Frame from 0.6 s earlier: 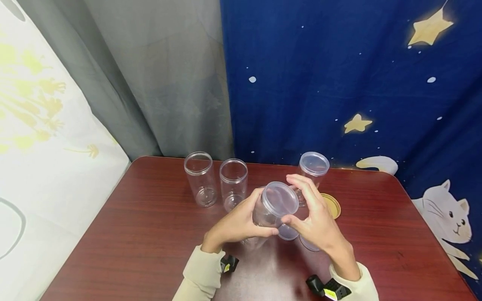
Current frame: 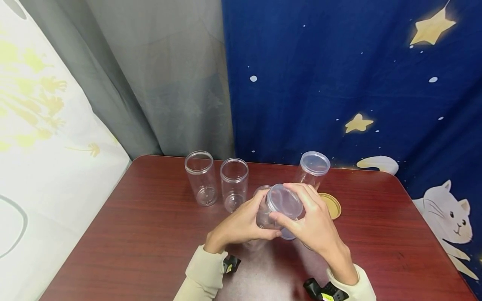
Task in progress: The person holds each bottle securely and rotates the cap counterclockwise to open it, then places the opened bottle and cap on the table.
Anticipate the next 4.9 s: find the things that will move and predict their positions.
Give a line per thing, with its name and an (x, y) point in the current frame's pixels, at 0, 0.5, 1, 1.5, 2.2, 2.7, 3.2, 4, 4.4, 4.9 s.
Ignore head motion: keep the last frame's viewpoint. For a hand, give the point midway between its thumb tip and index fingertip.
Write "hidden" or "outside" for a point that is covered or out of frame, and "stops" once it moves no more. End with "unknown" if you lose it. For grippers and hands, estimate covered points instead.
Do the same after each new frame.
clear plastic jar: (269, 218) (268, 219) (267, 225) (267, 229) (267, 218) (270, 219) (268, 225) (271, 217) (270, 218) (269, 224)
clear plastic screw lid: (285, 202) (283, 203) (282, 207) (283, 213) (282, 200) (286, 202) (286, 207) (286, 199) (286, 202) (287, 205)
left hand: (275, 214) (273, 214) (273, 219) (274, 226) (273, 213) (276, 214) (275, 220) (276, 211) (276, 214) (277, 220)
right hand: (273, 202) (272, 204) (271, 209) (272, 217) (276, 205) (275, 203) (276, 210) (277, 200) (278, 202) (280, 208)

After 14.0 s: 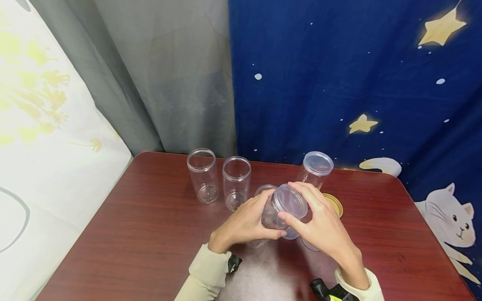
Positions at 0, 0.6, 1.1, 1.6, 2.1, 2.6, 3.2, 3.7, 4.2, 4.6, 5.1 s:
clear plastic jar: (273, 218) (273, 218) (273, 218) (273, 218) (272, 218) (269, 216) (262, 213) (252, 212) (248, 213) (246, 213) (243, 214)
left hand: (279, 214) (278, 214) (278, 214) (278, 213) (278, 213) (275, 211) (264, 209) (253, 210) (248, 210) (245, 211) (241, 211)
right hand: (280, 200) (281, 200) (282, 200) (283, 200) (285, 199) (287, 198) stops

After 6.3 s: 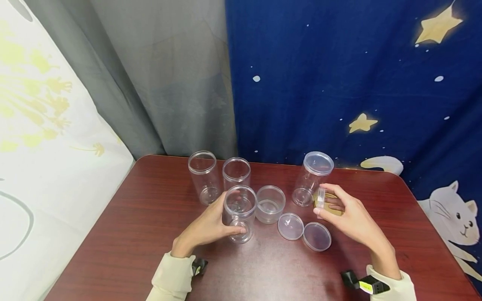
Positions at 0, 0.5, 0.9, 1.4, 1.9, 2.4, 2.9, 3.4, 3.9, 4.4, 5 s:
clear plastic screw lid: (320, 201) (332, 206) (338, 207) (343, 209) (349, 213) (355, 218) (358, 222) (358, 222) (357, 222) (355, 225) (355, 231)
left hand: (238, 212) (236, 211) (233, 206) (229, 184) (273, 195) (298, 196) (309, 192) (306, 181) stops
right hand: (314, 200) (327, 204) (333, 205) (339, 207) (345, 208) (349, 213) (353, 217) (354, 218) (353, 219) (352, 223) (352, 233)

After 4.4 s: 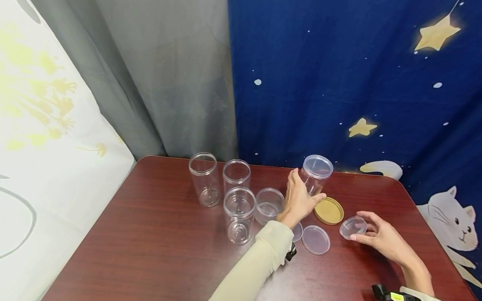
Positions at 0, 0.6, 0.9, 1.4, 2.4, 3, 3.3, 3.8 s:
clear plastic screw lid: (353, 228) (354, 234) (352, 236) (352, 236) (349, 237) (349, 237) (349, 237) hidden
clear plastic jar: (311, 183) (311, 184) (310, 184) (315, 181) (327, 189) (315, 203) (311, 210) (304, 215)
clear plastic screw lid: (318, 166) (318, 167) (317, 166) (323, 162) (343, 172) (329, 187) (324, 194) (319, 200)
left hand: (307, 181) (308, 181) (310, 184) (314, 180) (324, 190) (313, 202) (309, 210) (301, 213)
right hand: (351, 226) (351, 236) (348, 238) (348, 240) (350, 225) (336, 206) (325, 202) (310, 198)

